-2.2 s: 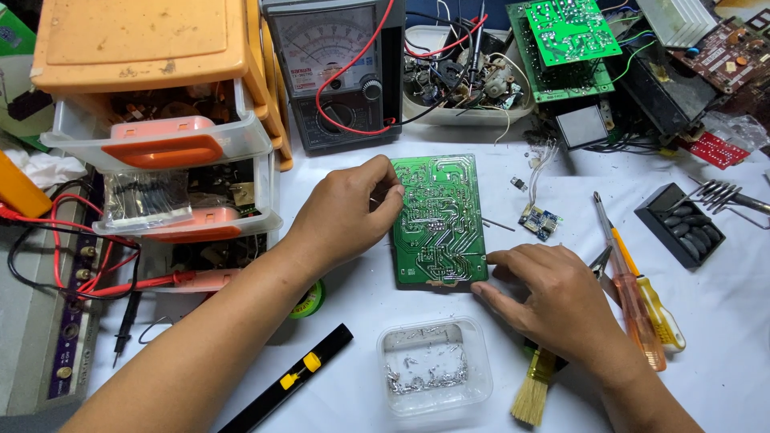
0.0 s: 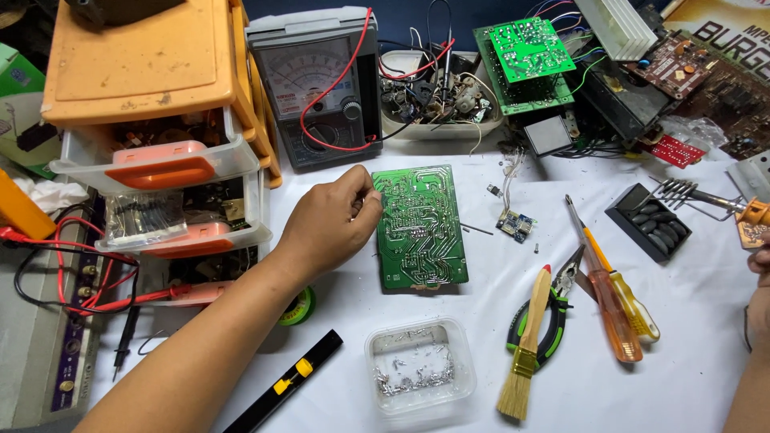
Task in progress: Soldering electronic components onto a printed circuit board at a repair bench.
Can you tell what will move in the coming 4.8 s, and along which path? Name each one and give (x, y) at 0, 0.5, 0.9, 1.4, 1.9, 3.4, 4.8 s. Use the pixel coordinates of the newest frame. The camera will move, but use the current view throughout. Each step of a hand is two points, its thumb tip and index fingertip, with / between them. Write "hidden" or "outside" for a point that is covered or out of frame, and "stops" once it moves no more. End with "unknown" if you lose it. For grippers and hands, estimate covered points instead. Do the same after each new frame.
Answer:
orange-handled soldering iron: hidden hidden hidden (614, 202) (587, 179) (571, 185) (561, 187)
left hand: (375, 197)/(363, 203) (371, 196)/(371, 206) (378, 200)/(378, 210) (386, 209)/(379, 209) (380, 190)/(386, 194) (409, 171)/(406, 170) (416, 172)/(404, 177)

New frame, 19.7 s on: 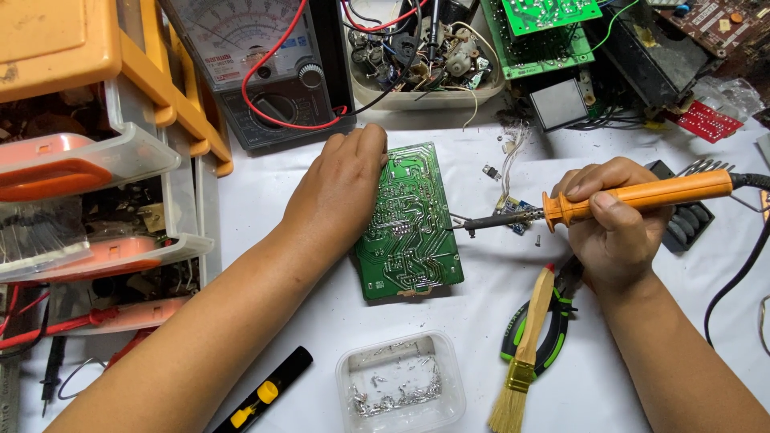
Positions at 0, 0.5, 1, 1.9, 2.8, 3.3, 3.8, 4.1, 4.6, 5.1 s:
orange-handled soldering iron: (593, 204) (618, 204) (627, 229) (594, 269) (592, 270) (591, 269) (589, 274) (589, 274) (586, 277) (585, 279)
left hand: (376, 163)/(373, 168) (373, 162)/(368, 170) (372, 160)/(364, 163) stops
right hand: (597, 205)/(581, 199) (627, 200)/(611, 196) (637, 220)/(614, 219) (597, 265)/(583, 253) (599, 266)/(585, 254) (597, 267)/(583, 256) (595, 271)/(580, 260) (596, 271)/(580, 260) (593, 277)/(577, 262) (594, 277)/(577, 265)

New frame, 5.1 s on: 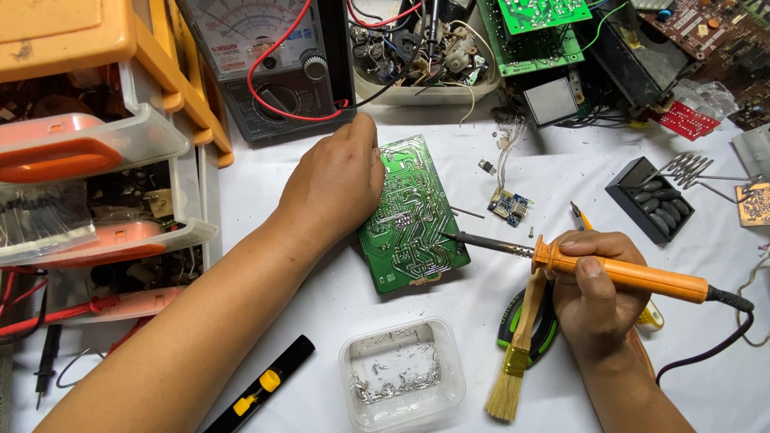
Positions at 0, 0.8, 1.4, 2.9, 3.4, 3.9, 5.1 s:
orange-handled soldering iron: (579, 265) (578, 267) (575, 270) (575, 272) (597, 266) (594, 256) (587, 260)
right hand: (587, 262)/(570, 252) (585, 266)/(570, 256) (582, 269)/(567, 258) (582, 271)/(567, 259) (607, 265)/(588, 255) (604, 254)/(589, 242) (595, 258)/(582, 250)

